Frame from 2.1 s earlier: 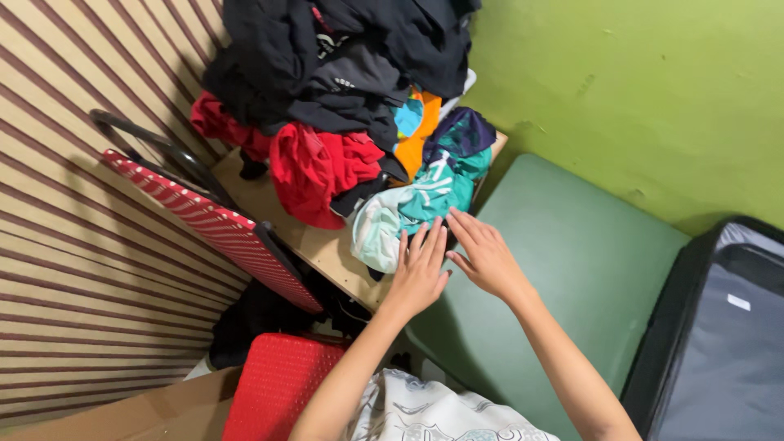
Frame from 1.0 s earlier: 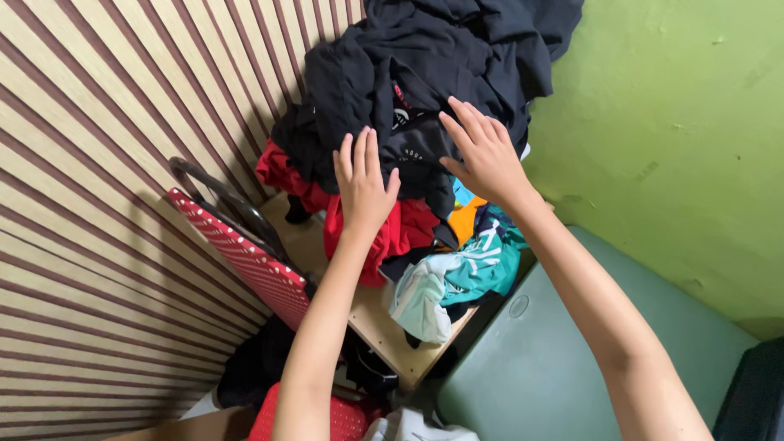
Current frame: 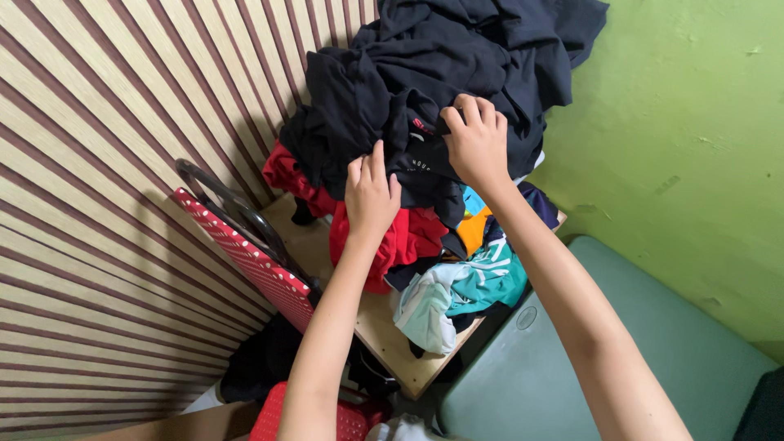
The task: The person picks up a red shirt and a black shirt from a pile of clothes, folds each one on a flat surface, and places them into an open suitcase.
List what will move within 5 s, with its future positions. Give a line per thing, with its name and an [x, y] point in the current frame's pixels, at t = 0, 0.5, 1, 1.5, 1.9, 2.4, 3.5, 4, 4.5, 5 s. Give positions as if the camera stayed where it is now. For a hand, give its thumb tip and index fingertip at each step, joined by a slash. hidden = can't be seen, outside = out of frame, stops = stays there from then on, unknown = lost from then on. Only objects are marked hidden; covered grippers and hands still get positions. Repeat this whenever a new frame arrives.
black T-shirt with red and white logos: [404, 104] [418, 146] [448, 193] [506, 250] [565, 327] [618, 396] [592, 424] [567, 433] [548, 431] outside
left hand: [393, 177]/[378, 142] [390, 191]/[338, 170] [404, 231]/[374, 197] [456, 289]/[437, 244] [498, 334]/[496, 294] [547, 381]/[545, 345] outside/[602, 431] outside outside outside/[581, 438]
right hand: [447, 137]/[444, 114] [484, 196]/[482, 171] [513, 247]/[518, 226] [592, 287]/[596, 272] [667, 360]/[656, 355] outside outside outside outside outside

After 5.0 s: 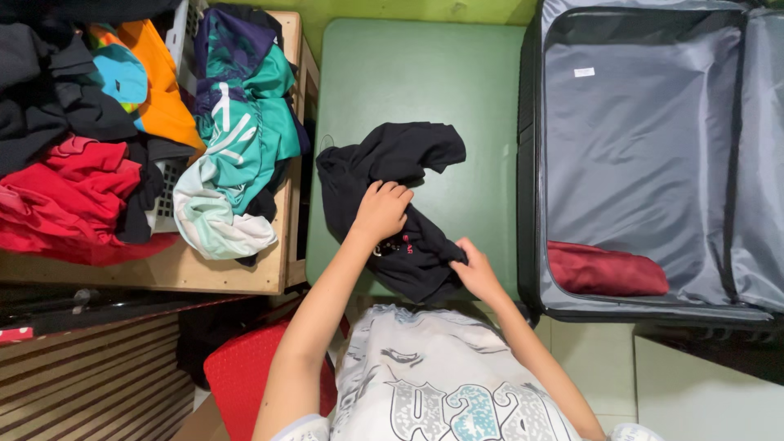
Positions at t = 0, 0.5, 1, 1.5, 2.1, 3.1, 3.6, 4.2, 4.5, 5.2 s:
black T-shirt with red and white logos: [402, 227] [407, 227] [422, 255] [415, 259] [424, 228] [427, 241] [425, 243] [419, 219] [401, 207] [389, 195]
left hand: [402, 209]/[408, 195] [396, 224]/[388, 210] [431, 240]/[431, 219] [454, 218]/[457, 205] [410, 164]/[413, 150] [387, 231]/[381, 208] [383, 210]/[374, 204] [321, 170]/[314, 155] [300, 151]/[296, 139] [299, 112]/[294, 111]
right hand: [452, 263]/[455, 252] [496, 222]/[495, 212] [500, 224]/[485, 200] [479, 233]/[479, 200] [491, 227]/[491, 218] [502, 222]/[494, 200] [516, 200]/[507, 198] [548, 177]/[555, 164] [546, 157]/[544, 157] [504, 148]/[505, 140]

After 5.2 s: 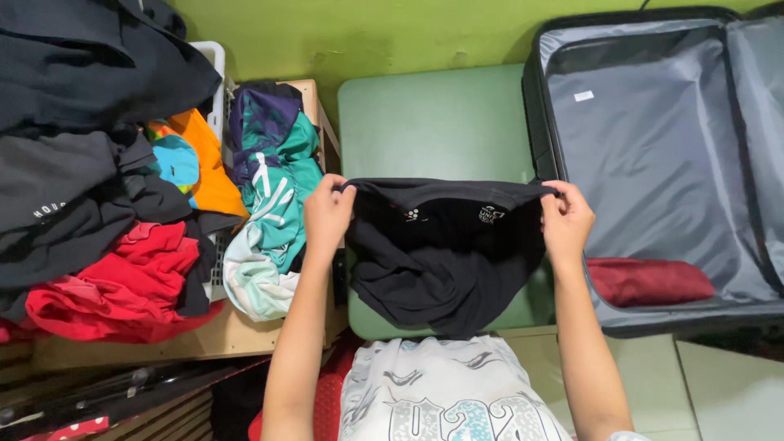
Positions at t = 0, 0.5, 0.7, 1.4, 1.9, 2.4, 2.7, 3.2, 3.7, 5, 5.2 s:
black T-shirt with red and white logos: [443, 251] [446, 231] [445, 232] [447, 220] [439, 205] [435, 186] [433, 176] [432, 163] [428, 158] [433, 181] [430, 181]
left hand: [352, 186]/[345, 185] [386, 175]/[372, 159] [402, 192]/[393, 170] [422, 183]/[414, 159] [425, 184]/[409, 157] [418, 159]/[405, 132] [416, 149]/[403, 122] [412, 134]/[402, 106] [407, 144]/[396, 121] [394, 271]/[377, 260] [397, 281]/[388, 277]
right hand: [547, 194]/[546, 186] [519, 152]/[522, 136] [496, 168]/[502, 148] [466, 181]/[475, 156] [451, 181]/[465, 157] [448, 155]/[460, 131] [447, 144]/[459, 120] [448, 128]/[459, 104] [443, 131]/[452, 109] [447, 265]/[452, 244] [450, 266]/[453, 247]

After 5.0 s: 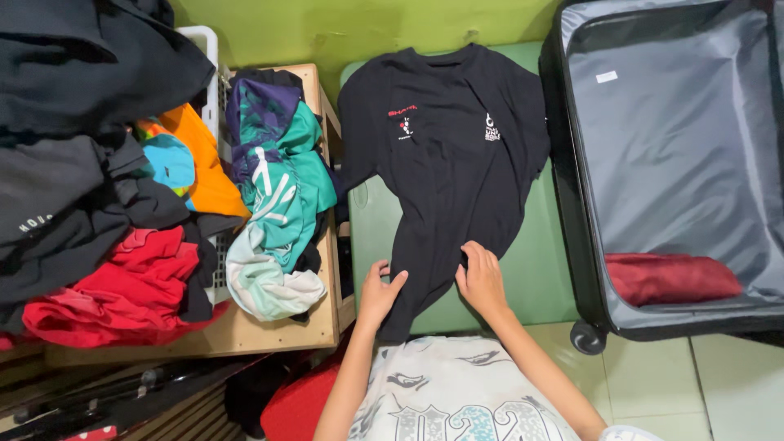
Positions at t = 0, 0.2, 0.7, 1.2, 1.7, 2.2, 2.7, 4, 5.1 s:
black T-shirt with red and white logos: [445, 178] [442, 178] [450, 187] [449, 210] [459, 228] [451, 228] [451, 227] [457, 226] [466, 248]
left hand: [403, 273]/[385, 260] [406, 283]/[397, 278] [370, 290]/[371, 297] [348, 318]/[337, 311] [427, 361]/[410, 345] [445, 341]/[442, 333] [433, 326]/[428, 318] [429, 323]/[432, 312] [458, 349]/[454, 344]
right hand: [460, 267]/[466, 246] [463, 269]/[467, 250] [507, 280]/[504, 269] [508, 311]/[504, 291] [493, 342]/[496, 322] [507, 349]/[519, 325] [510, 347]/[517, 325] [521, 296]/[525, 294] [565, 354]/[564, 330]

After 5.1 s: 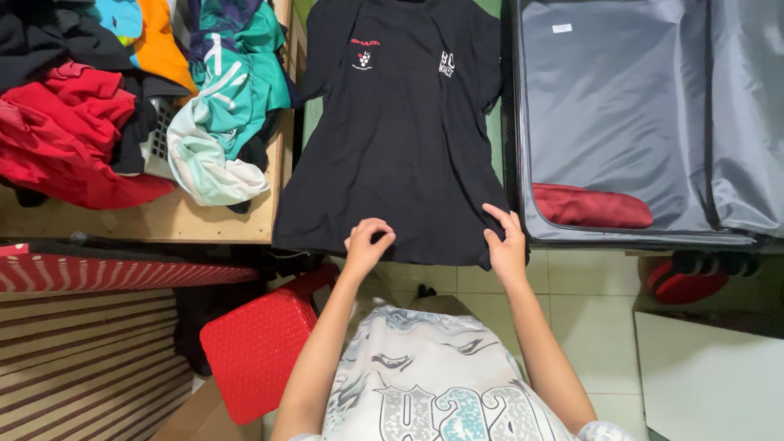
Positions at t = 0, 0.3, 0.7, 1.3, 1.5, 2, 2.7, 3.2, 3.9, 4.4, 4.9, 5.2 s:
black T-shirt with red and white logos: [401, 129] [403, 130] [397, 133] [385, 129] [383, 126] [382, 131] [380, 136] [376, 133] [381, 116] [388, 112] [387, 109] [386, 104]
left hand: [392, 237]/[389, 233] [411, 254]/[409, 248] [415, 235]/[415, 237] [402, 230]/[400, 226] [394, 229]/[393, 227] [389, 235]/[389, 232] [406, 239]/[415, 240] [380, 231]/[385, 235] [398, 227]/[389, 204] [410, 201]/[405, 200] stops
right hand: [486, 233]/[485, 208] [491, 234]/[494, 200] [461, 237]/[459, 201] [431, 270]/[435, 223] [434, 253]/[441, 220] [422, 267]/[422, 240] [430, 272]/[435, 264] [417, 283]/[425, 286] [430, 215]/[434, 199] [434, 171]/[439, 156] [434, 134]/[444, 117] [456, 100]/[466, 86]

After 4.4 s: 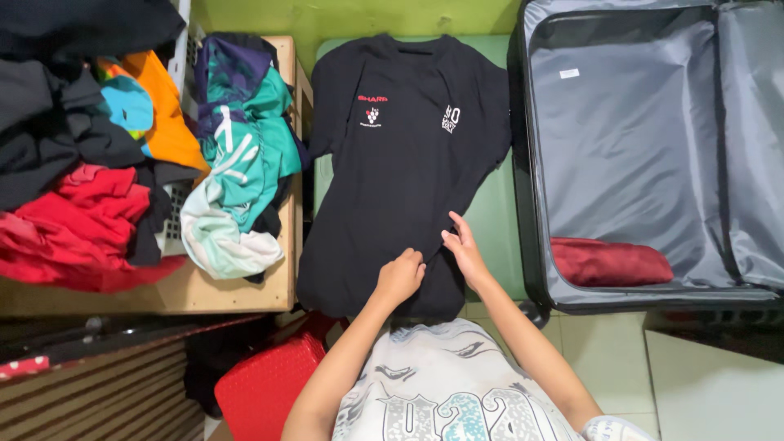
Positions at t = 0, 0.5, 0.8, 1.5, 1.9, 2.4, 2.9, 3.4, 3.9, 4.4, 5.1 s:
black T-shirt with red and white logos: [398, 174] [397, 170] [397, 167] [398, 153] [392, 146] [391, 150] [396, 156] [390, 140] [390, 154] stops
left hand: [424, 266]/[418, 265] [424, 265]/[418, 266] [424, 261]/[417, 262] [423, 253]/[410, 256] [389, 145]/[387, 139] [388, 112]/[371, 111] [396, 111]/[380, 99] [356, 74]/[356, 65] [363, 91]/[344, 95] [370, 81]/[351, 84] [365, 89]/[356, 94]
right hand: [446, 233]/[451, 214] [447, 199]/[456, 178] [469, 165]/[477, 147] [462, 102]/[486, 77] [410, 111]/[404, 90] [397, 129]/[390, 112] [438, 117]/[440, 104] [431, 111]/[434, 95] [436, 100]/[443, 98] [447, 82]/[450, 81] [451, 62]/[455, 65]

